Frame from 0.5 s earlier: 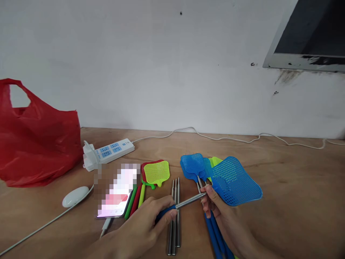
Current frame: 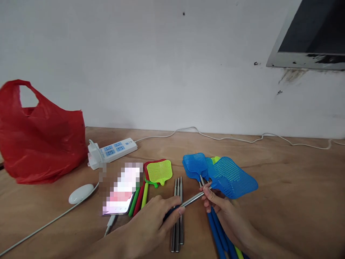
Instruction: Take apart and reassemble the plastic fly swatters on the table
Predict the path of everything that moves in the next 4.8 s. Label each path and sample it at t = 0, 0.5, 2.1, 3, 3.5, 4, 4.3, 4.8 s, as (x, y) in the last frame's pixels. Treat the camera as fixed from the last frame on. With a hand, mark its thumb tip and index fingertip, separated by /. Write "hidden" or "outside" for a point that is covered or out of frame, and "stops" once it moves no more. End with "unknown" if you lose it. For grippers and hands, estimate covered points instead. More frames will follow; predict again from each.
blue fly swatter head: (232, 178) (239, 174) (240, 165) (221, 159) (200, 163) (188, 175) (180, 188) (176, 198)
metal swatter rod: (191, 201) (193, 200) (206, 187) (207, 212) (233, 215) (237, 219) (236, 226) (237, 231)
blue swatter handle grip: (169, 214) (166, 215) (160, 224) (150, 206) (156, 205) (152, 204) stops
left hand: (185, 208)/(178, 222) (184, 211)/(170, 227) (176, 205)/(166, 235) (154, 190)/(156, 175) (164, 199)/(162, 206) (163, 190)/(162, 192) (161, 192)/(170, 174) (158, 189)/(171, 186)
right hand: (205, 186)/(203, 187) (215, 181)/(210, 185) (220, 171)/(219, 175) (211, 173)/(210, 185) (211, 178)/(213, 192) (206, 188)/(214, 203) (203, 200)/(214, 214) (202, 206)/(215, 223)

